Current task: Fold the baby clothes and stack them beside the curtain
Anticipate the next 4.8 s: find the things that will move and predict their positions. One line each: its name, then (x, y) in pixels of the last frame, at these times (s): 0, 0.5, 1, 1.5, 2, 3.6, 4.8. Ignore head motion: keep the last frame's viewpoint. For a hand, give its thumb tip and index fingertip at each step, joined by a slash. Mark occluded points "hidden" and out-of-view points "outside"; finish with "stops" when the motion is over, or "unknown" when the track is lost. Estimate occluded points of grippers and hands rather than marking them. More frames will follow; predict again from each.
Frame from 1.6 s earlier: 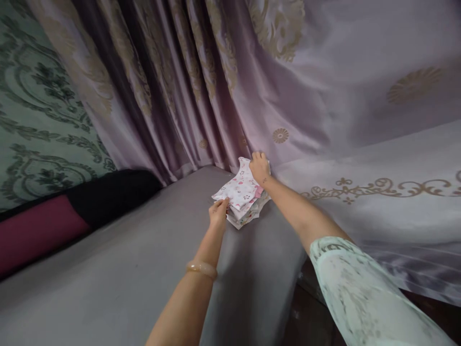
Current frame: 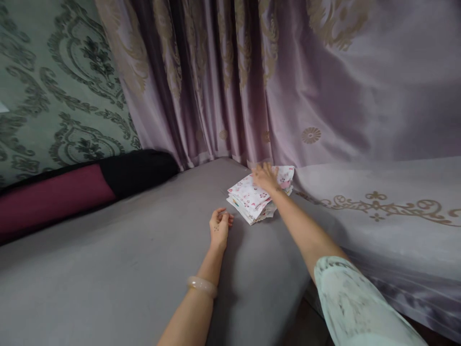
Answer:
folded pink-patterned baby garment: (259, 189) (259, 191) (261, 185) hidden hidden hidden (186, 239)
white baby shirt with cartoon print: hidden hidden outside outside outside outside (106, 260)
left hand: (228, 212)/(226, 210) (229, 212)/(227, 210) (231, 213)/(231, 207) (215, 230)/(220, 226) (130, 274)/(134, 276) outside (18, 299)/(38, 269)
right hand: (253, 171)/(257, 169) (268, 174)/(276, 175) (239, 195)/(239, 185) unknown

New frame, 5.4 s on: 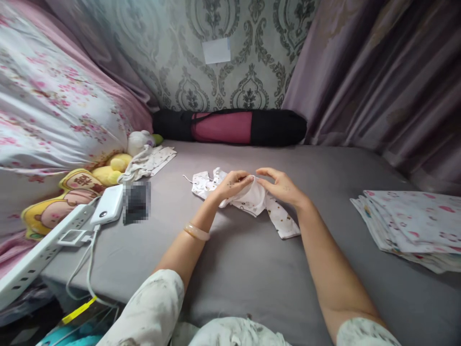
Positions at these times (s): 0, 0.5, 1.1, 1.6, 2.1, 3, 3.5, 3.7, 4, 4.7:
white baby shirt with cartoon print: (250, 196) (250, 192) (253, 184) (256, 188) (254, 192) (264, 149) (259, 156) (262, 165) (263, 142) (262, 160)
left hand: (255, 178)/(249, 186) (233, 192)/(227, 197) (228, 189)/(230, 186) (220, 168)/(222, 169) (233, 171)/(231, 170) (226, 121)/(221, 122) unknown
right hand: (259, 179)/(254, 173) (263, 171)/(263, 174) (267, 164)/(267, 168) (285, 166)/(284, 171) (281, 176)/(280, 180) (316, 120)/(313, 126) (318, 113)/(314, 120) (308, 118)/(305, 127) (311, 122)/(309, 125) (312, 128)/(305, 134)

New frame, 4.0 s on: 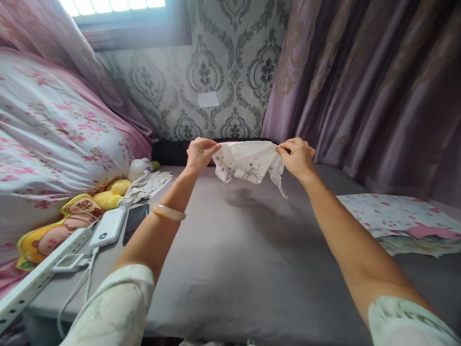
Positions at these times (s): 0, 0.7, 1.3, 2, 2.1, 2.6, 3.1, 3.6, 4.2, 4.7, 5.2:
white baby shirt with cartoon print: (246, 161) (246, 174) (241, 219) (241, 216) (242, 214) (240, 212) (240, 211) (238, 207) stops
left hand: (220, 147)/(217, 147) (217, 152)/(216, 153) (217, 182)/(215, 185) (219, 188)/(219, 189) (219, 186)/(219, 187) (224, 186)/(223, 187) (226, 184)/(224, 186) (211, 188)/(202, 193) (202, 205)/(195, 206) (187, 189)/(186, 191) (185, 192)/(185, 192)
right hand: (277, 147)/(277, 149) (278, 151)/(275, 155) (264, 185)/(264, 188) (255, 188)/(255, 190) (254, 187)/(255, 189) (251, 186)/(251, 186) (249, 183)/(250, 184) (277, 193)/(277, 198) (274, 217)/(277, 213) (281, 205)/(282, 208) (289, 194)/(290, 196)

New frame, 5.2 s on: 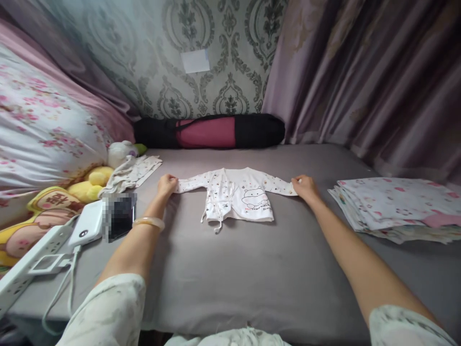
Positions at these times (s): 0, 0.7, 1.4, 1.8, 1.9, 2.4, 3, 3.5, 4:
left hand: (176, 179)/(177, 180) (183, 178)/(182, 175) (229, 215)/(227, 206) (220, 201)/(221, 202) (220, 197)/(221, 200) (240, 205)/(243, 207) (224, 218)/(221, 210) (213, 215)/(210, 204) (206, 215)/(207, 203)
right hand: (293, 179)/(293, 180) (292, 179)/(289, 176) (235, 214)/(234, 204) (239, 201)/(237, 203) (240, 196)/(239, 197) (238, 189)/(236, 190) (250, 195)/(246, 196) (270, 221)/(266, 204) (272, 217)/(268, 208)

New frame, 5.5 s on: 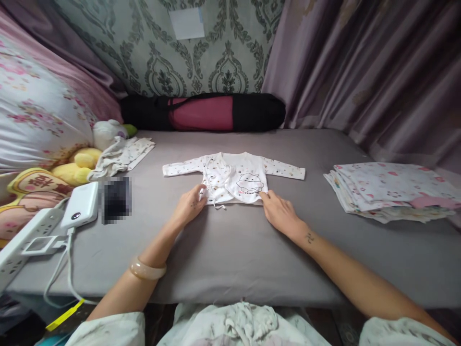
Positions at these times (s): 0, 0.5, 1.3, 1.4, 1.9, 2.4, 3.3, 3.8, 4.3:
left hand: (204, 198)/(206, 191) (219, 183)/(219, 175) (222, 170)/(226, 166) (222, 170)/(226, 167) (227, 173)/(230, 166) (225, 167)/(224, 164) (224, 174)/(221, 173) (201, 171)/(199, 178) (203, 173)/(202, 176)
right hand: (268, 202)/(262, 197) (248, 178)/(253, 169) (230, 170)/(232, 176) (231, 172)/(233, 177) (232, 166)/(232, 168) (228, 174)/(228, 176) (225, 164)/(222, 161) (216, 163)/(218, 156) (212, 184)/(211, 173)

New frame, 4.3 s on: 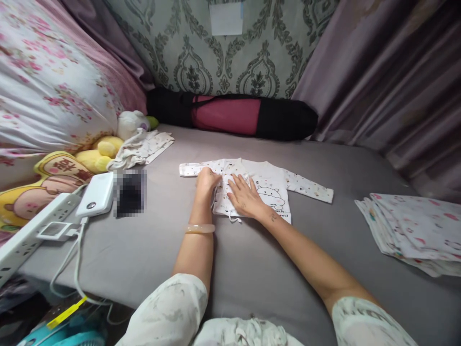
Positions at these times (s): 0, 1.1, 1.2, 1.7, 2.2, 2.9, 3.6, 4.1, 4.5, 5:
left hand: (220, 178)/(218, 181) (246, 198)/(245, 195) (246, 198)/(245, 196) (251, 194)/(249, 192) (260, 215)/(261, 187) (263, 194)/(264, 189) (264, 189)/(262, 189) (285, 181)/(287, 175) (289, 187)/(286, 173) (291, 193)/(287, 174)
right hand: (230, 192)/(229, 180) (259, 206)/(260, 191) (259, 214)/(258, 198) (266, 213)/(255, 209) (260, 176)/(264, 168) (286, 164)/(285, 159) (327, 192)/(326, 189) (327, 178)/(325, 178) (333, 168)/(331, 168) (314, 159)/(314, 158)

